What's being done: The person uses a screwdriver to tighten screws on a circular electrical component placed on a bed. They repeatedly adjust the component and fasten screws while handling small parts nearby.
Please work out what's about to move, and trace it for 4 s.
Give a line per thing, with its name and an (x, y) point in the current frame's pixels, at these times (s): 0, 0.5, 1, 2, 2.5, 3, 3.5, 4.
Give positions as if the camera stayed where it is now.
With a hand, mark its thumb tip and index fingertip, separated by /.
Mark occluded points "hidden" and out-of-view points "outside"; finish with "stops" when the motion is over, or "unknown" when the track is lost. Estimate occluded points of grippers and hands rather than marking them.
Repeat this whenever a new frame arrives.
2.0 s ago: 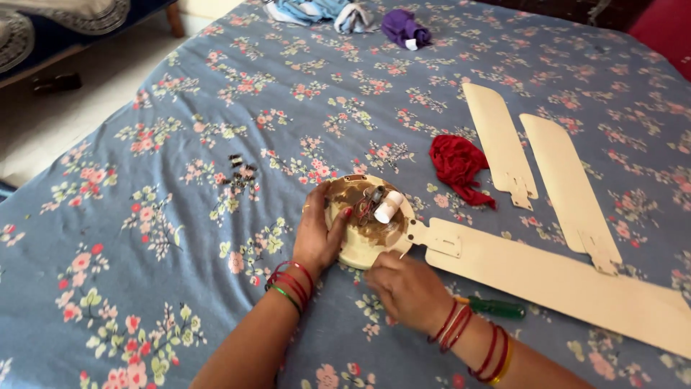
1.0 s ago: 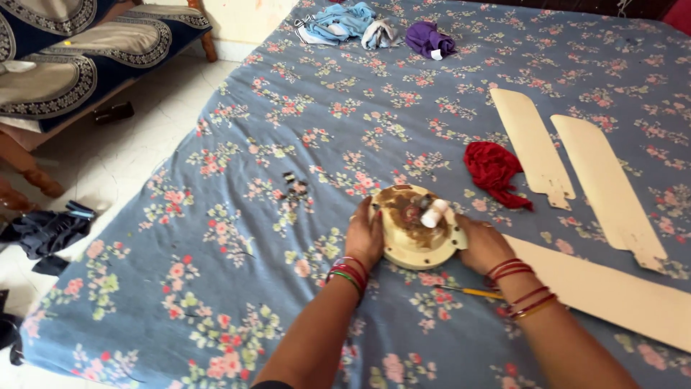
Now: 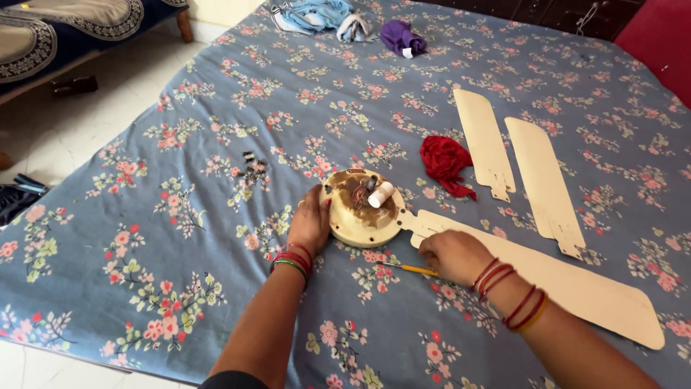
round cream ceiling fan motor: (362, 207) (360, 208) (357, 204) (347, 209) (347, 209) (353, 208) (355, 203) (354, 201)
green and yellow screwdriver: (432, 272) (439, 213) (403, 212) (436, 192) (457, 175) (443, 162) (432, 168) (425, 174)
left hand: (327, 200)/(318, 184) (332, 197)/(317, 191) (335, 217)/(316, 194) (403, 206)/(400, 207) (391, 219)/(377, 191) (390, 249)/(361, 185) (391, 243)/(358, 185) (391, 241)/(357, 185)
right hand: (430, 263)/(425, 256) (437, 218)/(437, 212) (403, 238)/(402, 215) (434, 199)/(424, 184) (484, 144)/(476, 144) (455, 103)/(450, 133) (449, 106)/(442, 138) (438, 113)/(436, 147)

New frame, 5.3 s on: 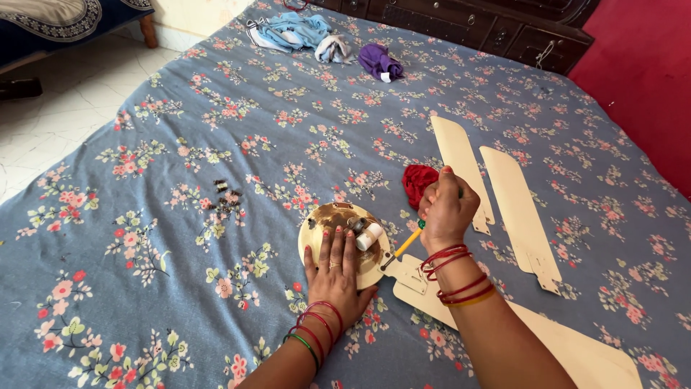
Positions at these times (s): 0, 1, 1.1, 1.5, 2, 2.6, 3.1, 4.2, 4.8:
green and yellow screwdriver: (421, 227) (430, 233) (431, 233) (427, 228) (426, 227) (406, 213) (419, 225) (410, 216) (406, 220)
left hand: (376, 288)/(346, 231) (375, 289)/(343, 231) (375, 291)/(343, 233) (371, 291)/(343, 235) (386, 286)/(346, 219) (391, 275)/(346, 209) (387, 270)/(344, 211) stops
right hand: (447, 168)/(444, 198) (466, 176)/(456, 205) (467, 174)/(458, 194) (478, 158)/(453, 189) (474, 164)/(456, 194) (423, 148)/(421, 182) (442, 167)/(428, 195) (409, 154)/(422, 188) (424, 155)/(415, 188)

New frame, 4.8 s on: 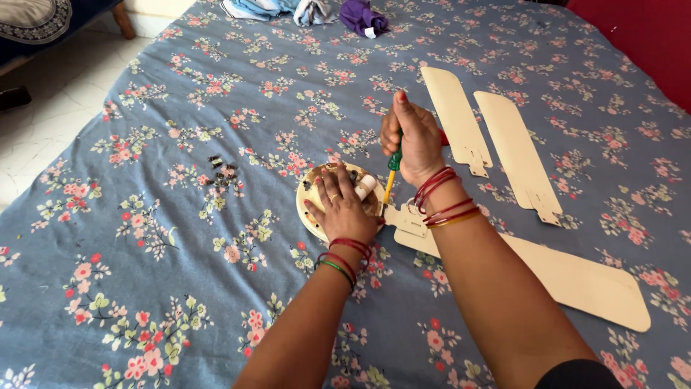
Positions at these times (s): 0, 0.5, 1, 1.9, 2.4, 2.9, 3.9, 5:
green and yellow screwdriver: (394, 163) (411, 175) (394, 160) (421, 177) (416, 171) (402, 157) (411, 175) (406, 160)
right hand: (404, 95)/(400, 131) (449, 113)/(432, 117) (398, 87)/(405, 125) (458, 112)/(444, 121) (458, 94)/(438, 134) (414, 86)/(420, 123) (444, 108)/(434, 141) (430, 97)/(414, 123)

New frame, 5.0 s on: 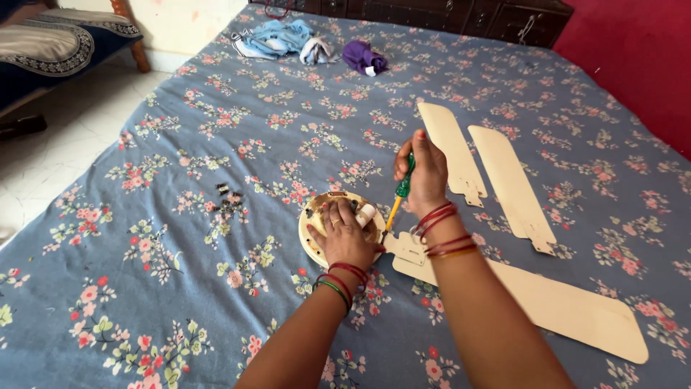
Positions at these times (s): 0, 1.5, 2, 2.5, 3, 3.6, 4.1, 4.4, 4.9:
green and yellow screwdriver: (403, 190) (410, 205) (416, 204) (402, 193) (402, 186) (404, 183) (408, 199) (420, 196) (400, 187)
left hand: (383, 248)/(339, 201) (384, 250)/(339, 196) (381, 244)/(329, 196) (373, 243)/(332, 198) (404, 196)/(387, 170) (410, 189)/(404, 181) (409, 209)/(409, 189) (389, 256)/(371, 194) (385, 249)/(359, 185)
right hand: (423, 134)/(409, 157) (447, 143)/(428, 156) (454, 131)/(440, 170) (413, 128)/(421, 162) (405, 137)/(406, 159) (416, 136)/(441, 143) (442, 132)/(425, 163) (455, 128)/(442, 162) (409, 123)/(413, 158)

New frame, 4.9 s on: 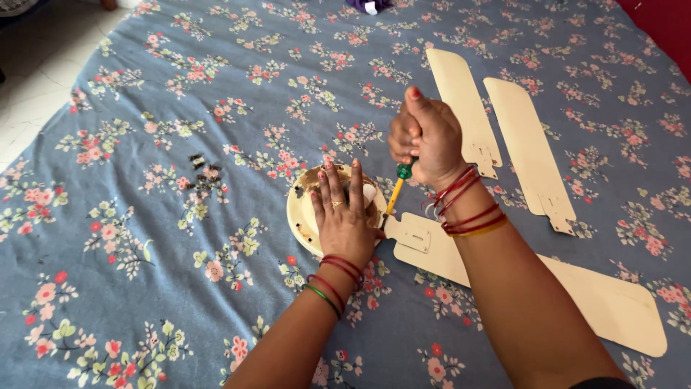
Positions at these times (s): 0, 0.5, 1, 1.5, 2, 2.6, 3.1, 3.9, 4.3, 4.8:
round cream ceiling fan motor: (336, 210) (336, 225) (334, 218) (333, 212) (339, 219) (333, 217) stops
green and yellow screwdriver: (405, 171) (411, 182) (409, 178) (395, 168) (411, 191) (408, 185) (407, 177) (409, 169) (408, 173) (408, 178)
left hand: (383, 235)/(353, 163) (374, 212)/(351, 160) (376, 210)/(342, 156) (370, 202)/(345, 156) (387, 233)/(366, 171) (399, 206)/(394, 206) (397, 203)/(388, 202) (413, 180)/(406, 168) (418, 186)/(399, 170) (416, 184)/(410, 160)
right hand: (420, 86)/(423, 132) (444, 118)/(430, 123) (449, 89)/(437, 138) (401, 83)/(411, 126) (447, 109)/(419, 141) (430, 104)/(425, 151) (408, 141)/(430, 140) (427, 150)/(412, 129) (417, 147)/(433, 130) (423, 150)/(428, 137)

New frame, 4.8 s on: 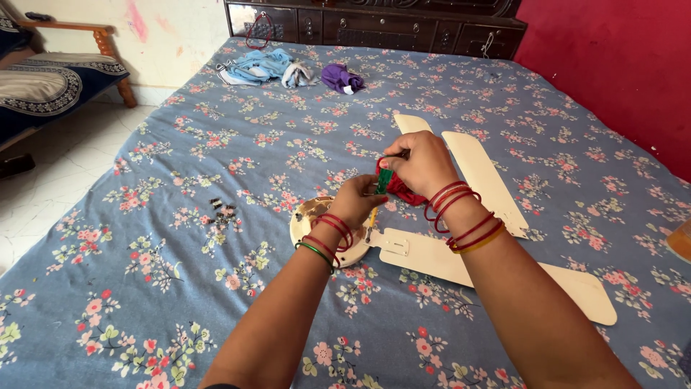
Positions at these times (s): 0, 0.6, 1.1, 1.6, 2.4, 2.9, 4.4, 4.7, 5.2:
left hand: (389, 196)/(383, 180) (389, 204)/(377, 198) (383, 203)/(377, 202) (383, 207)/(375, 208) (383, 209)/(371, 210) (380, 210)/(373, 209) (378, 211)/(369, 211) (380, 214)/(370, 211) (380, 212)/(378, 209)
right hand: (386, 164)/(388, 155) (384, 162)/(384, 156) (383, 167)/(389, 151) (388, 172)/(376, 161) (381, 171)/(379, 156) (392, 160)/(383, 154) (382, 162)/(380, 159) (375, 162)/(387, 160) (404, 169)/(389, 165)

